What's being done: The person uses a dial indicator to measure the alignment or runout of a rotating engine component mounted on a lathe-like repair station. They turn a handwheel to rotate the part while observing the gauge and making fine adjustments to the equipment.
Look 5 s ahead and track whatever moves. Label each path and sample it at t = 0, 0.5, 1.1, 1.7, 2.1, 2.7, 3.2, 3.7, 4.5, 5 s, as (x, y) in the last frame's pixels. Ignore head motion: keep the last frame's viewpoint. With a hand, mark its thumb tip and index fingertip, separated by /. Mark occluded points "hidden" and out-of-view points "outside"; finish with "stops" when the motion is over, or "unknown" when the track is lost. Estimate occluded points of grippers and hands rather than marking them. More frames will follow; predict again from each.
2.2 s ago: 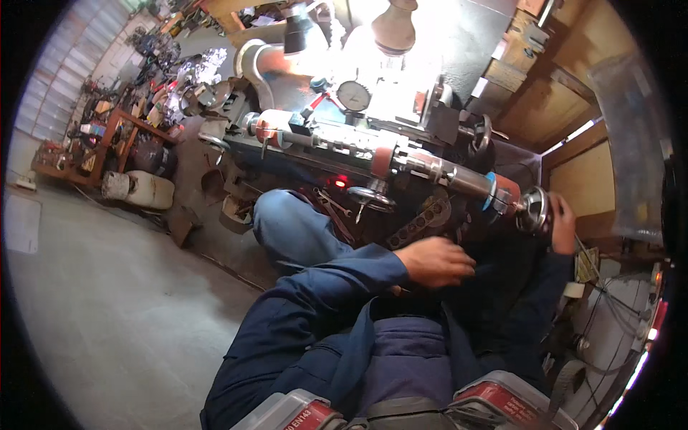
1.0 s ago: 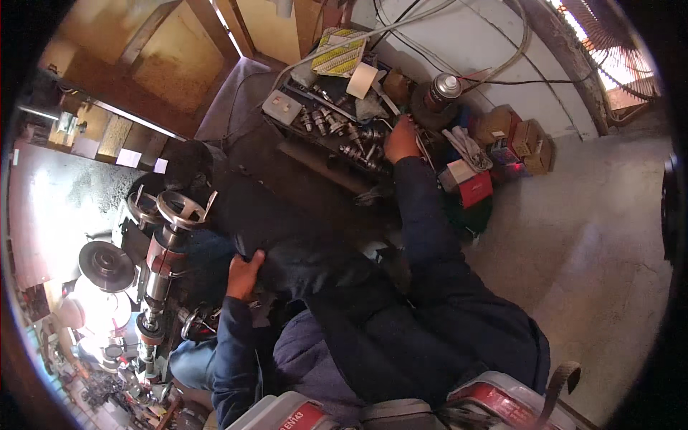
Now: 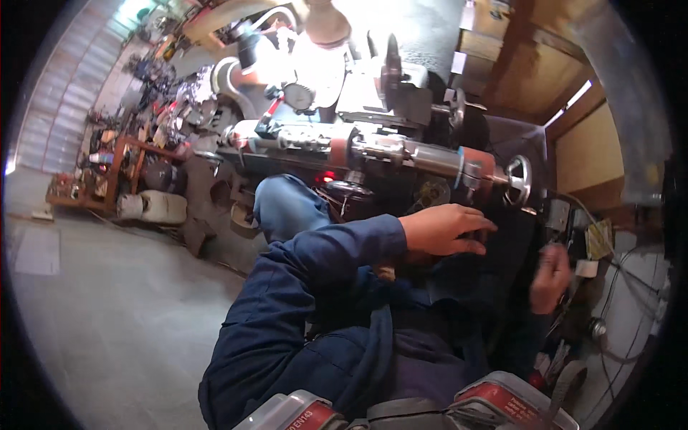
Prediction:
chrome spoked handwheel: (517, 182) (517, 182) (529, 179) (525, 181) (525, 181) (532, 188) (531, 187) (526, 184) stops
small metal hex key: hidden (351, 161) (289, 131) (314, 129) (333, 127) (350, 115) (369, 111) (371, 111) (344, 114) (361, 113)
steel camshaft: (310, 141) (310, 141) (330, 143) (323, 144) (292, 141) (305, 144) (314, 143) (304, 141) stops
left hand: (479, 247)/(493, 231) (365, 167)/(375, 165) (299, 127)/(293, 131) (296, 128)/(299, 128) (344, 136)/(336, 129) (362, 123)/(351, 120) (367, 117)/(369, 113) (372, 123)/(370, 118) (358, 123)/(348, 120) (366, 125)/(359, 122)
right hand: (554, 250)/(546, 252) (526, 163)/(531, 151) (536, 155)/(537, 151) (536, 161)/(538, 154) (532, 184)/(544, 171) (514, 205)/(535, 203) (514, 203)/(534, 200) (544, 115)/(555, 106) (527, 178)/(543, 164) (529, 187)/(544, 174)

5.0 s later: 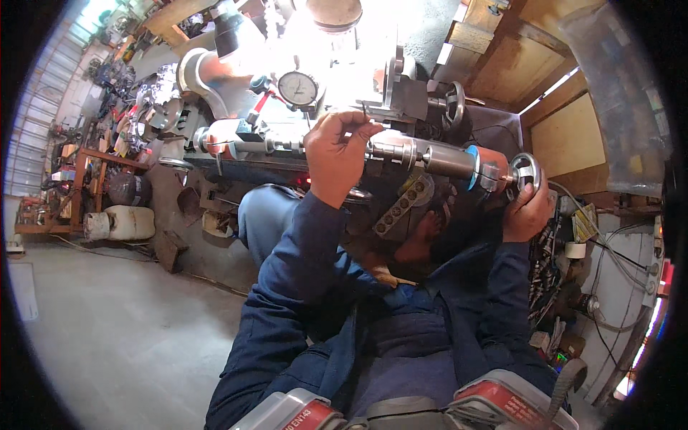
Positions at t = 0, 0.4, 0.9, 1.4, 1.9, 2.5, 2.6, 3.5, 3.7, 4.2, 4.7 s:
small metal hex key: (364, 111) (370, 110) (310, 113) (249, 121) (287, 109) (311, 121) (312, 122) (322, 124) stops
steel camshaft: (290, 146) (295, 147) (296, 147) (315, 148) (325, 149) (329, 147) (328, 148) (326, 151) hidden hidden hidden
left hand: (370, 125)/(362, 121) (374, 125)/(379, 121) (376, 124)/(379, 118) (277, 116)/(266, 118) (311, 119)/(298, 121) (319, 131)/(313, 130) (319, 132)/(314, 129) (316, 129)/(321, 127) (319, 128)/(328, 126) stops
right hand: (531, 183)/(542, 169) (530, 183)/(542, 168) (545, 121)/(560, 112) (527, 143)/(538, 142) (538, 164)/(539, 154) (538, 168)/(539, 156) (537, 168)/(538, 156) (538, 166)/(539, 155) (538, 162)/(543, 152) (540, 115)/(556, 104) (528, 120)/(541, 107)

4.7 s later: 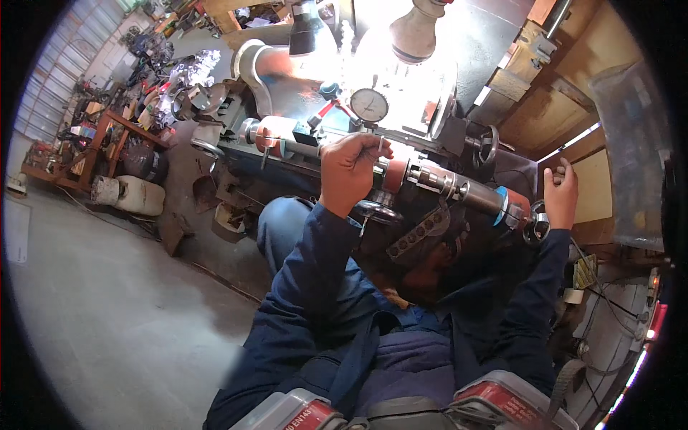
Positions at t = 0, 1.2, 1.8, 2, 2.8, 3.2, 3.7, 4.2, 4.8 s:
small metal hex key: (381, 145) (331, 131) (357, 133) (363, 134) (368, 132) (369, 133) (367, 134) (374, 140) (379, 146)
left hand: (378, 149)/(383, 145) (351, 136)/(339, 136) (371, 141)/(357, 140) (374, 143)/(361, 142) (370, 142)/(370, 139) (370, 142)/(371, 137) (367, 141)/(370, 140) (370, 145)/(372, 140) (379, 142)/(365, 122)
right hand: (549, 169)/(562, 159) (540, 234)/(546, 226) (528, 239)/(539, 237) (529, 241)/(538, 236) (528, 235)/(539, 232) stops

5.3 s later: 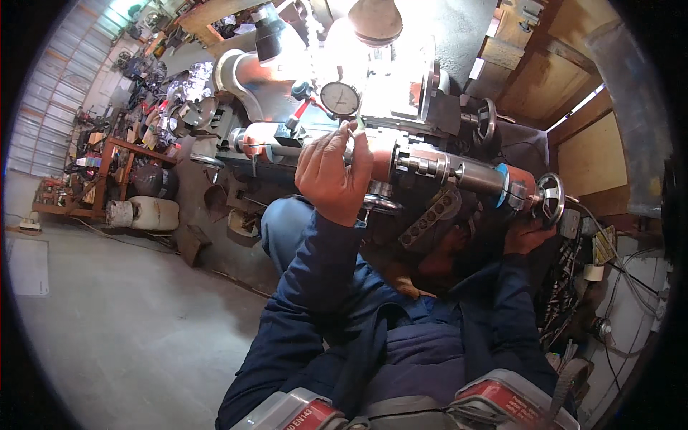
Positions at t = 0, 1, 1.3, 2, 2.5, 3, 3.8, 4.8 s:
small metal hex key: (350, 133) (268, 138) (268, 143) hidden hidden hidden (367, 122) (268, 146)
left hand: (360, 136)/(346, 128) (274, 147)/(267, 136) (271, 149)/(270, 138) (295, 132)/(302, 129) (312, 130)/(318, 136) (340, 118)/(338, 127) (361, 132)/(361, 129) (266, 152)/(274, 148)
right hand: (538, 215)/(549, 212) (560, 189)/(562, 175) (552, 192)/(549, 186) (552, 220)/(550, 216) (543, 211)/(541, 207) (544, 207)/(540, 204) (542, 207)/(540, 203) (573, 185)/(568, 185)

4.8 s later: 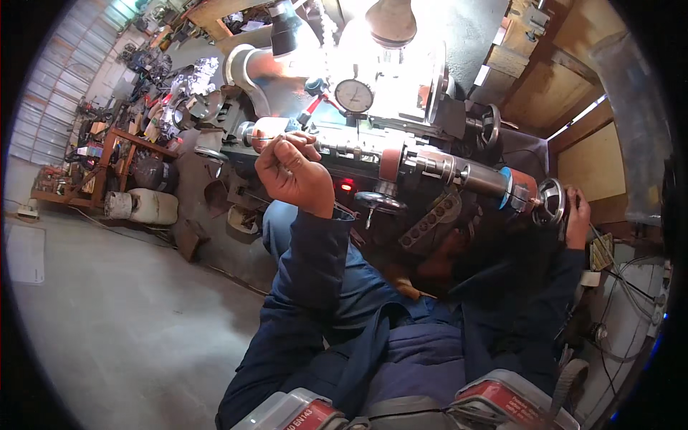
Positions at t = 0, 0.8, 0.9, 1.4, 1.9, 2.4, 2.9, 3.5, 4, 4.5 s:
small metal hex key: (282, 138) (278, 140) (280, 139) (288, 132) hidden hidden hidden (374, 118) (288, 131) (287, 130)
steel camshaft: (353, 152) (355, 150) (355, 150) (355, 153) (355, 153) (365, 153) (366, 154) (367, 155) (352, 152) (355, 150)
left hand: (279, 144)/(287, 141) (277, 145)/(281, 142) (281, 145)/(284, 142) (285, 139)/(285, 135) (296, 133)/(300, 131) (324, 118)/(335, 120) (366, 113)/(364, 115) (371, 114)/(377, 112) (284, 144)/(295, 137) (290, 145)/(287, 132)
right hand: (572, 191)/(567, 190) (547, 213)/(543, 213) (552, 219)/(545, 219) (571, 205)/(565, 202) (559, 183)/(557, 171) (556, 202)/(563, 180) (555, 203)/(564, 182) (567, 207)/(567, 186) (567, 190)/(563, 186) (545, 211)/(542, 208)

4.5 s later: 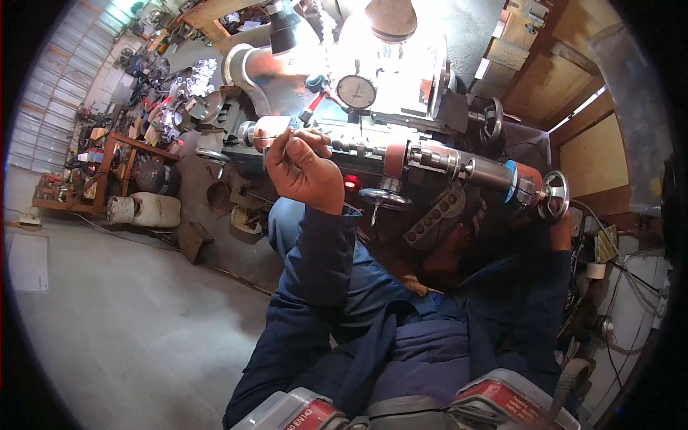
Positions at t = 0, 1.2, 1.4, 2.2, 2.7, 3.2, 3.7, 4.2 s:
small metal hex key: (288, 129) (291, 127) (292, 126) (338, 124) (360, 124) stops
steel camshaft: (357, 147) (357, 151) (356, 149) (358, 151) (372, 155) (319, 143) (326, 145) (374, 152)
left hand: (292, 143)/(288, 131) (292, 139)/(288, 128) (294, 139)/(289, 128) (311, 119)/(313, 118) (363, 138)/(359, 138) (371, 147)/(365, 146) stops
right hand: (549, 203)/(546, 200) (570, 176)/(564, 177) (566, 176)/(560, 175) (560, 221)/(554, 216) (565, 193)/(561, 195) (559, 212)/(559, 202) (560, 214)/(560, 202) (571, 208)/(570, 201)

